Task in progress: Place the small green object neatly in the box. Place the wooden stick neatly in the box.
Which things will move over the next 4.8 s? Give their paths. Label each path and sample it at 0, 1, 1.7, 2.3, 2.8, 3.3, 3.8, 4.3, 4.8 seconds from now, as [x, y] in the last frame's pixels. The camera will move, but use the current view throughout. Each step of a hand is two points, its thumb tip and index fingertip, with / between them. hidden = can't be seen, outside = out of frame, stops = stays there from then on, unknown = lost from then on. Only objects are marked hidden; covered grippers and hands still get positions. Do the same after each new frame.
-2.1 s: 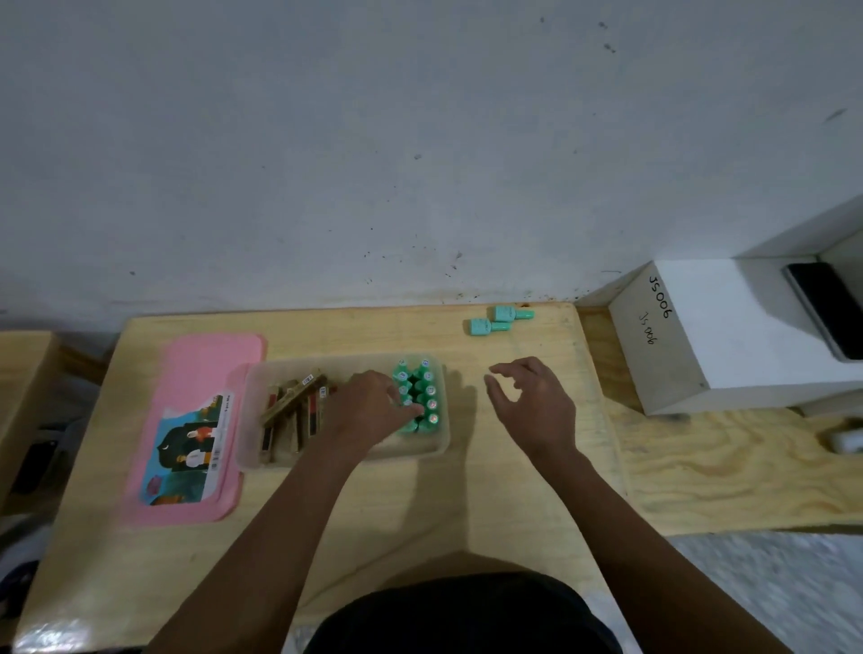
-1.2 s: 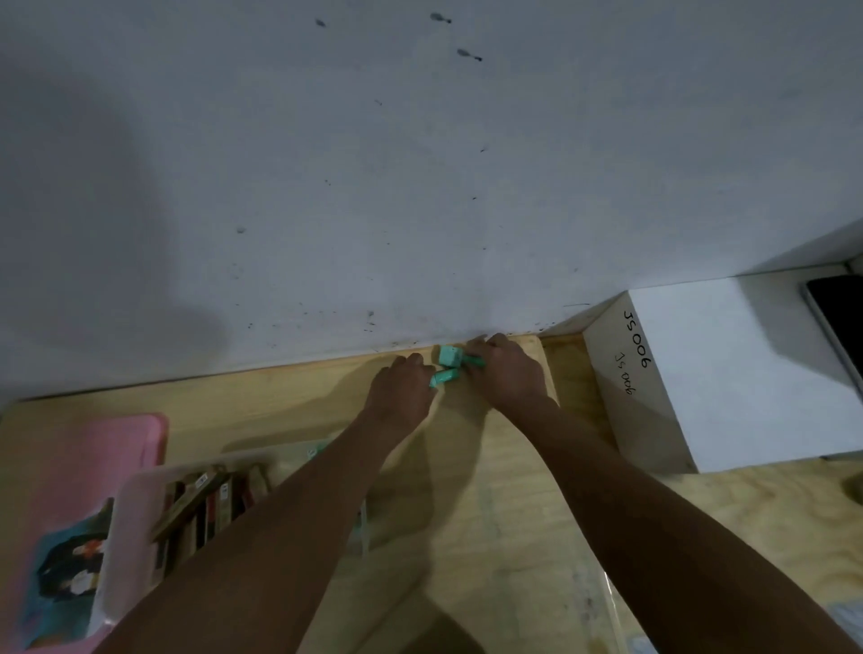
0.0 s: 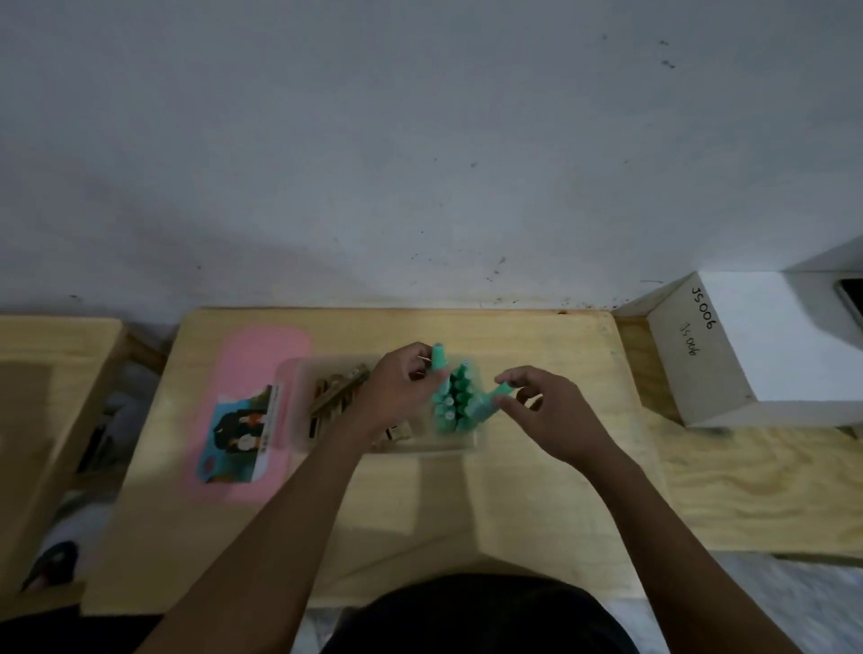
small green bottle: [438, 360] [437, 429] [450, 429] [449, 432] [448, 432] [441, 440] stops
small green bottle: [489, 402] [463, 435] stops
slim wood-coloured stick pack: [338, 388] [338, 388] [338, 388] [338, 388] [338, 388] [337, 391] [336, 394] [330, 417] [319, 417]
left hand: [448, 367]/[445, 365] [444, 443]/[443, 441] [452, 445]/[448, 444] [444, 442]/[444, 433] [445, 442]/[444, 434] [387, 384]/[388, 379] [291, 399]/[296, 413] [292, 398]/[297, 406] [291, 398]/[295, 403]
right hand: [496, 396]/[496, 381] [473, 424]/[469, 420] [476, 427]/[467, 418] [470, 426]/[474, 421] [471, 428]/[474, 420] [443, 411]/[443, 401] [352, 389]/[359, 361] [338, 393]/[344, 380] [328, 393]/[334, 381]

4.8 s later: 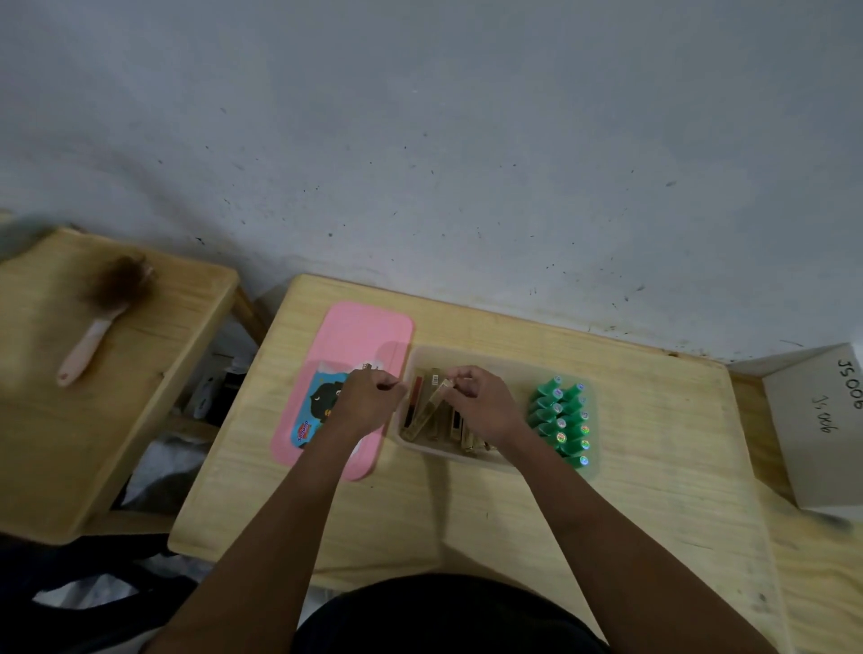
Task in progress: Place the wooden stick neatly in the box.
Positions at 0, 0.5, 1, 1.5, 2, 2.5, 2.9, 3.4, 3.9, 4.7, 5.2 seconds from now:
slim wood-coloured stick pack: [429, 409] [440, 392] [426, 407] [414, 403] stops
slim wood-coloured stick pack: hidden hidden hidden hidden hidden hidden hidden hidden [464, 401] [437, 403] [432, 405]
right hand: [443, 387]/[445, 375] [465, 365]/[458, 376] [429, 365]/[440, 400] [417, 398]/[413, 400] [439, 393]/[440, 397] [433, 390]/[435, 406] [451, 393]/[436, 399] [430, 408]/[427, 408] [459, 392]/[470, 393] [435, 393]/[438, 395] [427, 397]/[421, 398]

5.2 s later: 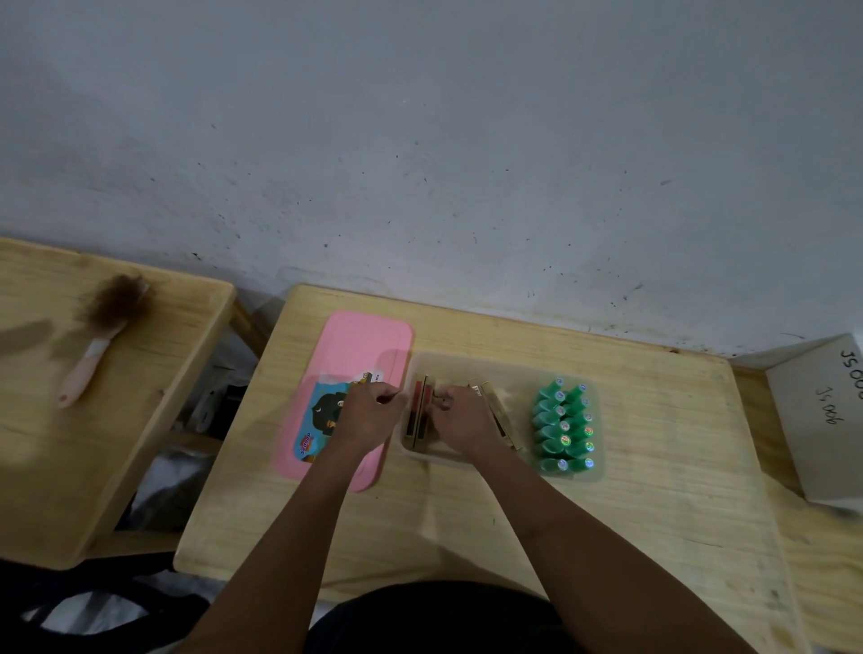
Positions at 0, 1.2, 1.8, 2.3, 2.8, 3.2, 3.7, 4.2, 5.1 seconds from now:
slim wood-coloured stick pack: hidden hidden [467, 397] [464, 398] [448, 409] [441, 413] [440, 413] hidden hidden
slim wood-coloured stick pack: hidden hidden hidden hidden [503, 411] [503, 411] [503, 411] [488, 403] [450, 408]
right hand: [428, 405]/[423, 405] [446, 407]/[449, 423] [474, 398]/[472, 407] [460, 402]/[460, 415] [451, 405]/[443, 404] [432, 408]/[435, 412] [441, 408]/[439, 410] [499, 408]/[498, 396] [449, 405]/[449, 421]

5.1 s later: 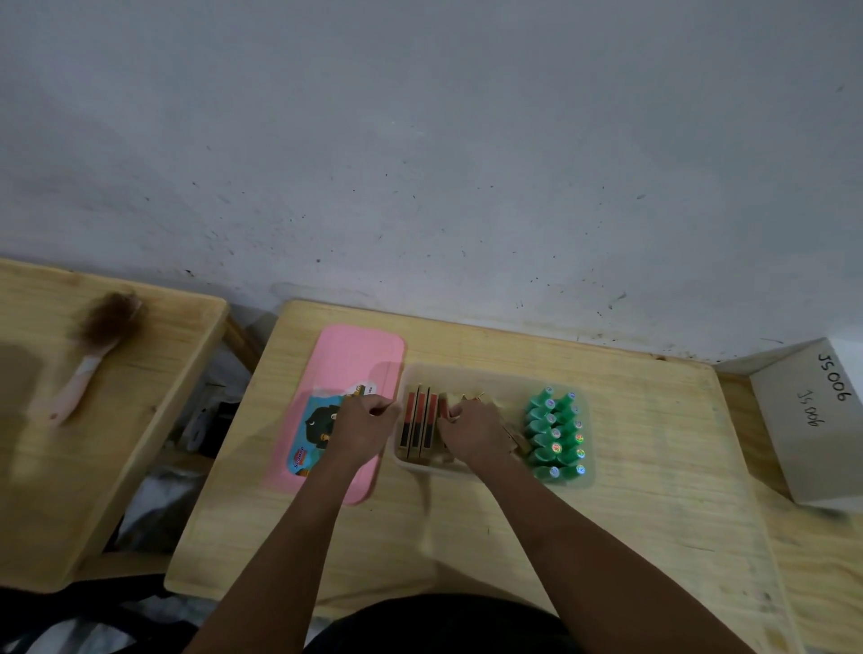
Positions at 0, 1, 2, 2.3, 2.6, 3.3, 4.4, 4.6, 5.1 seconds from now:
slim wood-coloured stick pack: hidden [472, 404] [468, 410] [463, 409] [445, 424] hidden hidden hidden hidden
slim wood-coloured stick pack: hidden hidden hidden hidden hidden hidden [482, 423] [479, 425] [451, 428]
right hand: [441, 416]/[442, 432] [479, 403]/[481, 397] [484, 425]/[478, 407] [457, 420]/[465, 405] [436, 416]/[444, 401] [486, 417]/[487, 399] [474, 401]/[464, 405] [466, 403]/[461, 409] [453, 411]/[454, 416]

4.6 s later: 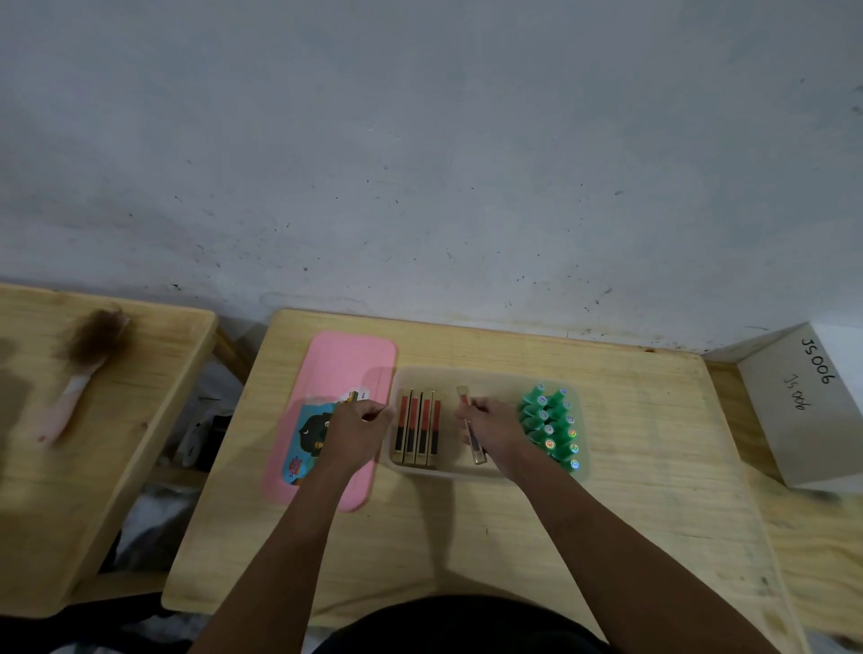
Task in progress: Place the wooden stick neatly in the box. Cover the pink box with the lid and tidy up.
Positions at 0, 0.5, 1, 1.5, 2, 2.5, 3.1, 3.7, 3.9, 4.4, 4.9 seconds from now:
pink lid with picture label: [333, 417] [333, 417] [333, 417] [333, 417] [333, 417] [333, 417] [345, 420] [346, 411] [337, 384] [458, 393] [499, 421]
slim wood-coloured stick pack: [472, 425] [445, 430] [452, 426] [454, 430] [445, 431] [444, 431] [444, 425] [444, 425] [444, 425] hidden hidden
left hand: [388, 408]/[389, 410] [387, 408]/[391, 412] [389, 407]/[391, 411] [388, 408]/[390, 411] [389, 409]/[392, 413] [389, 405]/[392, 414] [343, 449]/[276, 430] [293, 417]/[290, 415] [283, 376]/[282, 376] [406, 326]/[406, 333] [416, 393]/[389, 385]
right hand: [459, 403]/[454, 410] [446, 412]/[448, 418] [449, 416]/[447, 393] [455, 415]/[461, 402] [451, 422]/[446, 427] [447, 422]/[446, 419] [417, 473]/[415, 470] [417, 474]/[414, 470] [429, 467]/[426, 466] [572, 347]/[558, 329] [603, 407]/[587, 400]

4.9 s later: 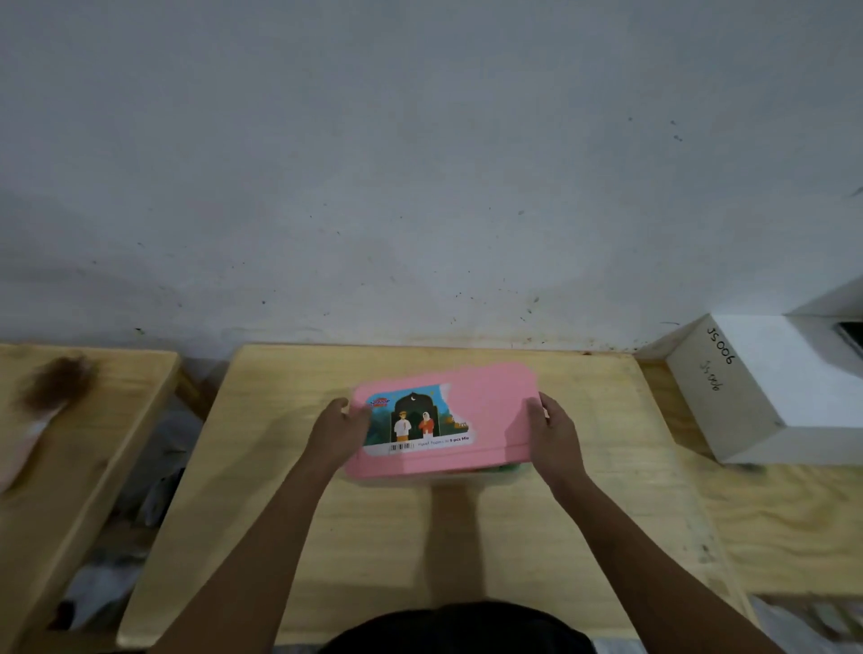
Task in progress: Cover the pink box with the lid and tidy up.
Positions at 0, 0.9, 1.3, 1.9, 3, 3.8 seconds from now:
pink lid with picture label: [445, 421] [439, 430] [437, 427] [433, 426] [436, 426] [456, 365]
clear plastic box: [445, 475] [439, 477] [436, 478] hidden hidden [455, 410]
left hand: [369, 404]/[345, 401] [368, 410]/[372, 407] [367, 407]/[370, 401] [380, 412]/[368, 384] [374, 406]/[357, 385] [388, 348]/[394, 365]
right hand: [535, 398]/[524, 396] [521, 417]/[519, 426] [519, 413]/[518, 425] [479, 401]/[496, 378] [496, 398]/[519, 380] [516, 352]/[509, 355]

